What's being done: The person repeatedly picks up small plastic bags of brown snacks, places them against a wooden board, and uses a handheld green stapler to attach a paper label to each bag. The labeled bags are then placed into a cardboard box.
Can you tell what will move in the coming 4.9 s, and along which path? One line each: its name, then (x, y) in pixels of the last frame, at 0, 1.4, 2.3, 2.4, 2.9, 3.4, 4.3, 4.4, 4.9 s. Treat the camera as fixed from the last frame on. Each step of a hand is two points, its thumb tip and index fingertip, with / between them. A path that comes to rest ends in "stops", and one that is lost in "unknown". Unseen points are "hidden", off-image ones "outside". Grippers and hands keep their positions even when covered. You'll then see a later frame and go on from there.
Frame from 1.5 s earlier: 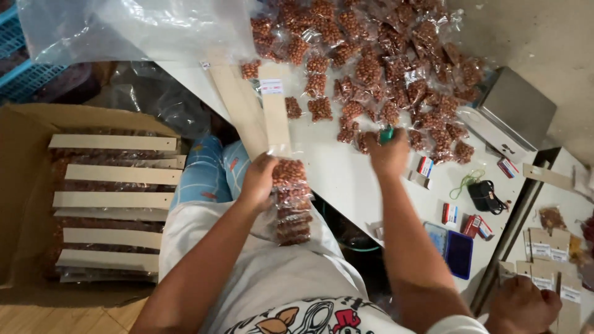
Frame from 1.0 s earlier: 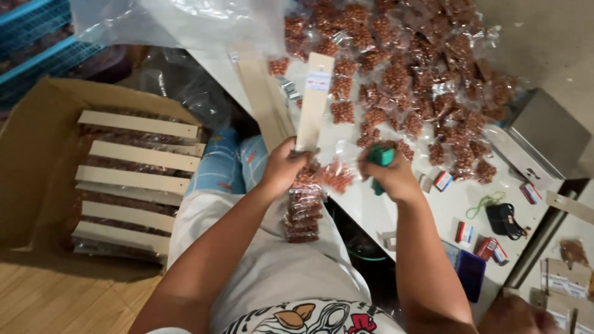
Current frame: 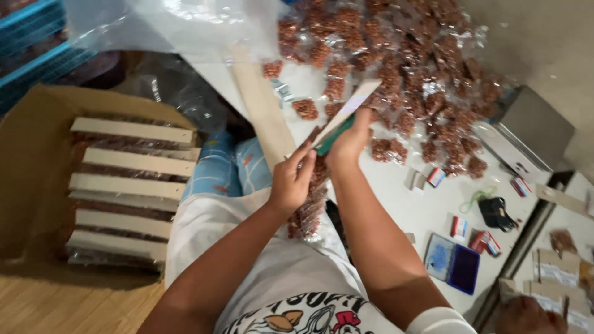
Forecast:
green stapler: (334, 136) (351, 122) (406, 142) (403, 143) (341, 135) (340, 110) (324, 242) (321, 242) (311, 237)
labeled cardboard strip with a row of snack bags: (317, 148) (314, 146) (283, 146) (289, 156) (304, 149) (311, 150) (284, 146) stops
small bag of brown snacks: (318, 170) (318, 158) (287, 143) (292, 150) (306, 161) (309, 168) (284, 145) stops
small bag of brown snacks: (382, 149) hidden (384, 150) (381, 153) (308, 143) (316, 149) (278, 130) stops
left hand: (313, 155)/(312, 141) (308, 139)/(308, 130) (278, 130)/(277, 131) (284, 136)/(282, 136) (287, 119)/(294, 117) (306, 130)/(305, 116) (263, 113)/(266, 119) (262, 113)/(268, 119) (266, 109)/(271, 115)
right hand: (357, 95)/(350, 106) (334, 123)/(337, 119) (388, 144)/(402, 147) (388, 148)/(398, 148) (325, 130)/(331, 132) (359, 71)/(348, 81) (327, 251)/(302, 217) (323, 249)/(299, 216) (318, 247)/(300, 225)

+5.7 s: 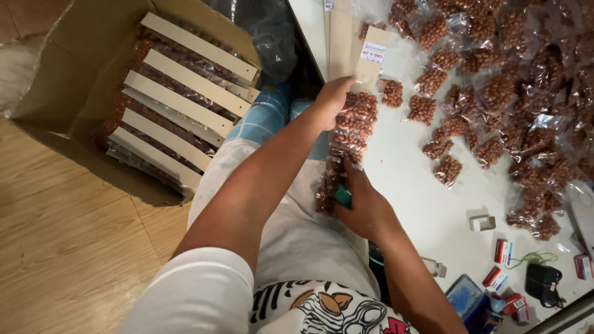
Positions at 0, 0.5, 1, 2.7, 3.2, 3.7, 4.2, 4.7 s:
green stapler: (343, 196) (341, 179) (398, 112) (420, 86) (506, 153) (492, 176) (438, 167) (388, 123)
labeled cardboard strip with a row of snack bags: (355, 119) (357, 118) (339, 137) (366, 138) (229, 79) (134, 166) stops
small bag of brown snacks: (355, 121) (357, 120) (341, 132) hidden hidden hidden hidden hidden
small bag of brown snacks: (360, 104) (361, 103) (344, 114) hidden hidden hidden hidden hidden
small bag of brown snacks: (391, 93) (391, 93) (391, 93) (417, 68) (196, 122) hidden hidden hidden
left hand: (354, 78)/(352, 83) (355, 76)/(354, 81) (346, 84)/(340, 91) (383, 108)/(391, 88) (168, 94)/(173, 84) (199, 179)/(199, 184) (335, 123)/(305, 110) (318, 124)/(314, 123)
right hand: (336, 206)/(346, 159) (342, 189)/(349, 167) (383, 119)/(396, 109) (469, 51)/(438, 67) (472, 139)/(479, 134) (497, 111)/(491, 110) (432, 152)/(438, 148) (385, 130)/(398, 127)

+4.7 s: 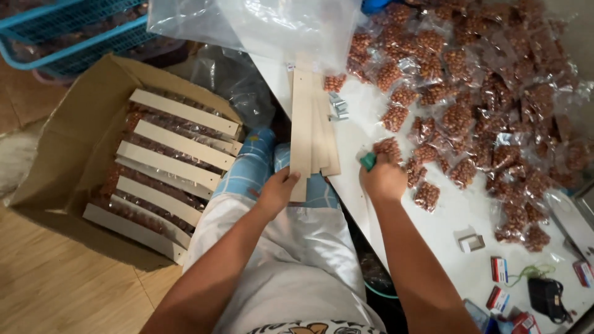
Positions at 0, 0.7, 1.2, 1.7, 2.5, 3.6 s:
green stapler: (368, 161) (370, 197) (371, 198) (419, 193) (397, 195) (460, 189)
small bag of brown snacks: (387, 149) (377, 185) (378, 184) (389, 190) (351, 223) (348, 218)
cardboard strip with a label: (320, 130) (320, 130) (320, 130) (317, 167) (376, 104) (367, 112)
cardboard strip with a label: (302, 130) (312, 151) (305, 127) (320, 142) stops
left hand: (301, 172)/(298, 170) (313, 194)/(297, 189) (293, 166)/(283, 167) (307, 207)/(312, 198) (357, 195)/(358, 185) (348, 187)/(346, 178)
right hand: (366, 168)/(378, 162) (365, 205)/(377, 200) (365, 206)/(378, 200) (400, 196)/(408, 187) (363, 203)/(375, 195) (438, 189)/(446, 192)

